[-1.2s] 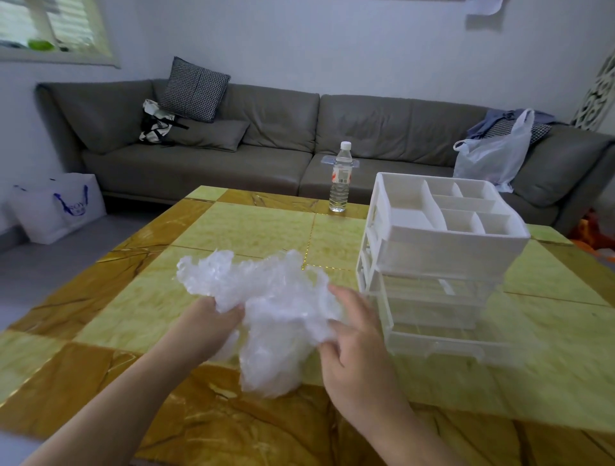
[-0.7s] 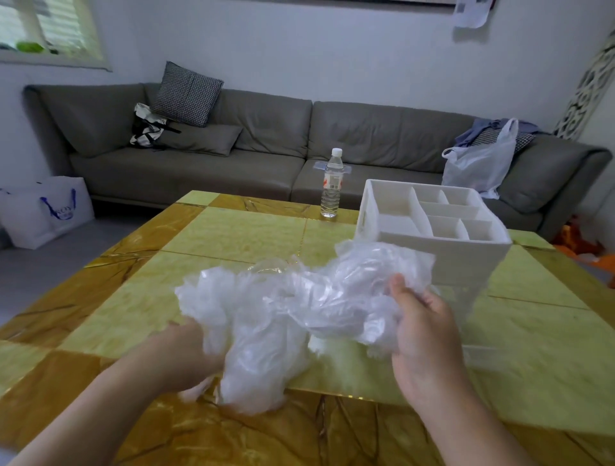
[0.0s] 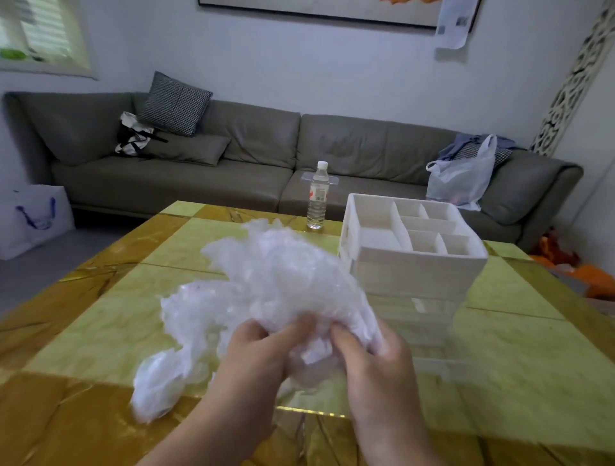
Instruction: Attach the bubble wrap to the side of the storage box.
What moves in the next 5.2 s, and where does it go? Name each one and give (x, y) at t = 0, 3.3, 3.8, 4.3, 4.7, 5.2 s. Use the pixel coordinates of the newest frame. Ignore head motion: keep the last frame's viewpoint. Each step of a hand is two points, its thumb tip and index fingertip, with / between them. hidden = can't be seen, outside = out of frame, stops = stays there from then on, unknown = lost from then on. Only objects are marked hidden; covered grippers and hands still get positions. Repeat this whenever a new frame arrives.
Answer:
bunch of clear plastic gloves: (293, 288) (325, 331) (328, 333) (328, 323) (372, 297) (297, 286)
left hand: (315, 321)/(325, 327) (275, 304)/(320, 319) (325, 331)/(344, 348) (324, 361)/(330, 346) (315, 341)/(291, 334) (293, 313)/(306, 327)
right hand: (333, 324)/(330, 306) (358, 322)/(358, 324) (370, 336)/(359, 328) (333, 351)/(334, 338) (396, 310)/(393, 305) (312, 420)/(266, 340)

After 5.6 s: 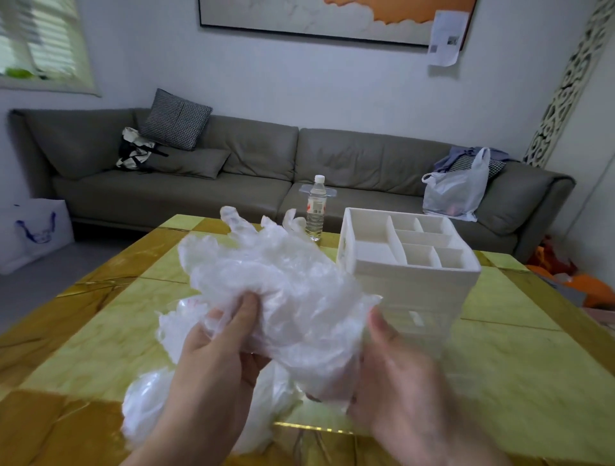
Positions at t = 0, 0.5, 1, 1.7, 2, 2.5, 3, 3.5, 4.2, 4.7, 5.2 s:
bunch of clear plastic gloves: (283, 298) (363, 337) (420, 327) (445, 328) (446, 332) (455, 336) (431, 338) (429, 342) (441, 341) (440, 341) (415, 338)
left hand: (257, 299)/(275, 295) (308, 316)/(332, 332) (349, 314)/(327, 288) (406, 349)/(398, 338) (401, 349)/(390, 327) (389, 341)/(399, 329) (404, 372)/(396, 341) (391, 341)/(385, 336) (398, 342)/(403, 340) (385, 340)/(391, 329) (400, 349)/(385, 368)
right hand: (357, 304)/(308, 328) (380, 325)/(386, 312) (443, 324)/(439, 321) (452, 336)/(453, 337) (449, 322)/(455, 326) (447, 319)/(466, 304) (407, 357)/(410, 332) (402, 361)/(413, 320) (428, 355)/(421, 358) (429, 348)/(442, 357) (415, 346)/(418, 332)

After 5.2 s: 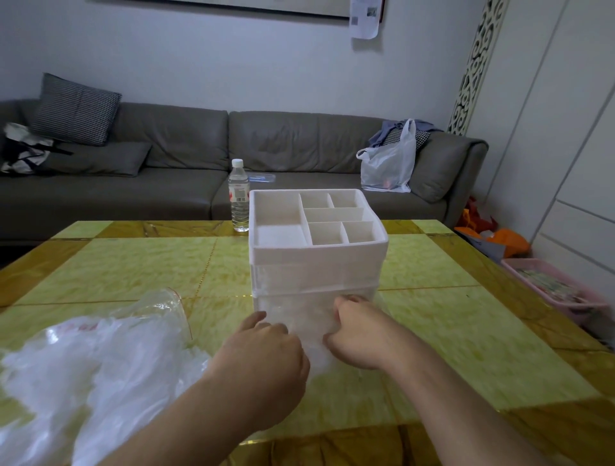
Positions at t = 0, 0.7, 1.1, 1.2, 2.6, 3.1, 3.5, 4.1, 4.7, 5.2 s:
bunch of clear plastic gloves: (309, 329) (284, 358) stops
bunch of clear plastic gloves: (142, 380) (142, 380) (128, 406) (114, 408) (159, 312) (183, 306) (169, 323) (169, 322) (185, 318) (165, 336)
left hand: (304, 341)/(290, 365) (147, 339)/(104, 343) (107, 389)/(78, 413) (112, 374)/(79, 405) (169, 371)/(168, 378) (151, 358)/(163, 355) (174, 373)/(166, 359) (147, 351)/(131, 314) (157, 353)/(136, 310) (109, 319)/(121, 340)
right hand: (331, 331)/(336, 314) (285, 337)/(269, 350) (171, 407)/(152, 407) (129, 414)/(137, 383) (189, 350)/(176, 323) (227, 331)/(218, 341) (196, 333)/(206, 339) (250, 316)/(245, 335) (258, 308)/(254, 327) (207, 359)/(207, 358)

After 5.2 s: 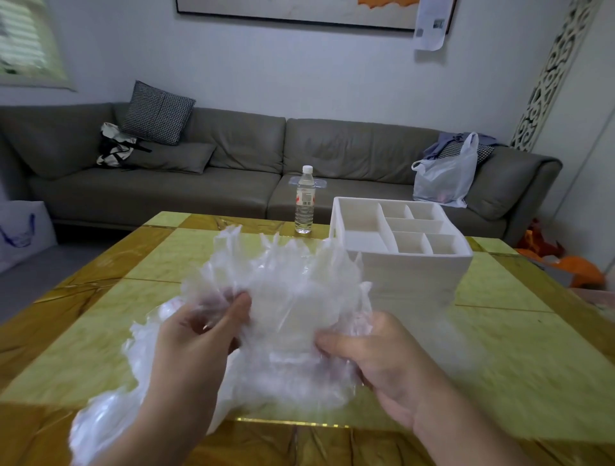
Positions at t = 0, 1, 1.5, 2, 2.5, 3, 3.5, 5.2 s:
bunch of clear plastic gloves: (288, 317) (297, 309) (290, 305) (330, 306) (302, 299) (285, 349) (306, 333) (309, 284)
left hand: (250, 296)/(253, 316) (285, 317)/(291, 346) (280, 315)/(272, 369) (278, 310)/(262, 335) (279, 317)/(307, 343) (294, 339)/(316, 330) (264, 315)/(309, 305) (306, 308)/(303, 307)
right hand: (316, 343)/(315, 341) (348, 289)/(361, 342) (316, 319)/(326, 341) (359, 305)/(348, 299) (264, 426)/(252, 375) (314, 366)/(293, 260) (328, 317)/(326, 326) (340, 307)/(329, 303)

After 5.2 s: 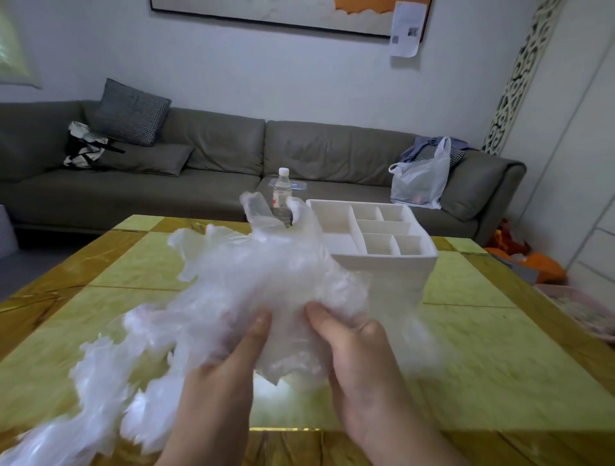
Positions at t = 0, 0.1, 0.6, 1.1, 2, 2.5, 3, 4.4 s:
bunch of clear plastic gloves: (274, 288) (290, 293) (373, 335) (382, 337) (388, 332) (378, 329) stops
left hand: (270, 313)/(268, 311) (265, 316)/(270, 298) (352, 325)/(381, 317) (375, 342)/(376, 321) (378, 346)/(363, 325) (370, 343)/(366, 329) (382, 337)/(380, 336) (355, 342)/(364, 345)
right hand: (305, 311)/(295, 306) (320, 307)/(313, 306) (387, 320)/(387, 319) (399, 316)/(405, 324) (419, 306)/(426, 305) (383, 336)/(378, 326) (355, 342)/(366, 301) (369, 350)/(375, 302)

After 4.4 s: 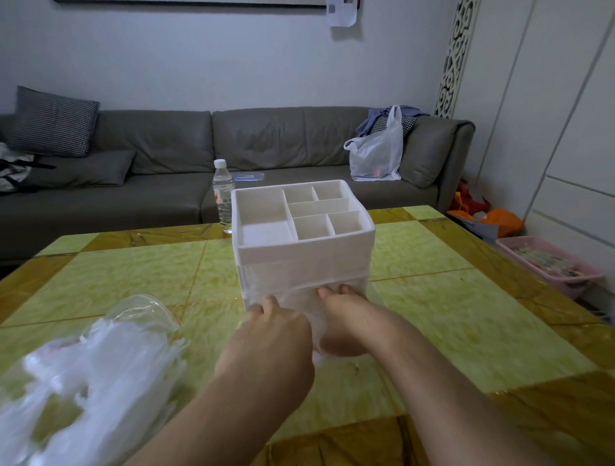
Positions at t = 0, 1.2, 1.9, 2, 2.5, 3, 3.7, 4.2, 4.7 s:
bunch of clear plastic gloves: (309, 327) (297, 330) (307, 331) (305, 330) (328, 327) (316, 329) (244, 358) stops
crumpled clear plastic gloves: (125, 384) (125, 384) (125, 384) (125, 384) (125, 384) (125, 384) (125, 384) (136, 396) (153, 411)
left hand: (285, 344)/(295, 345) (250, 340)/(270, 339) (284, 329)/(291, 315) (281, 332)/(287, 320) (308, 311)/(318, 304) (293, 322)/(302, 310) (108, 417)/(81, 405) (101, 411)/(114, 413) (120, 421)/(134, 411)
right hand: (315, 344)/(322, 290) (313, 338)/(299, 312) (318, 340)/(295, 294) (316, 344)/(298, 290) (343, 308)/(328, 291) (341, 321)/(341, 320) (231, 365)/(211, 383) (123, 461)/(137, 452) (173, 437)/(146, 446)

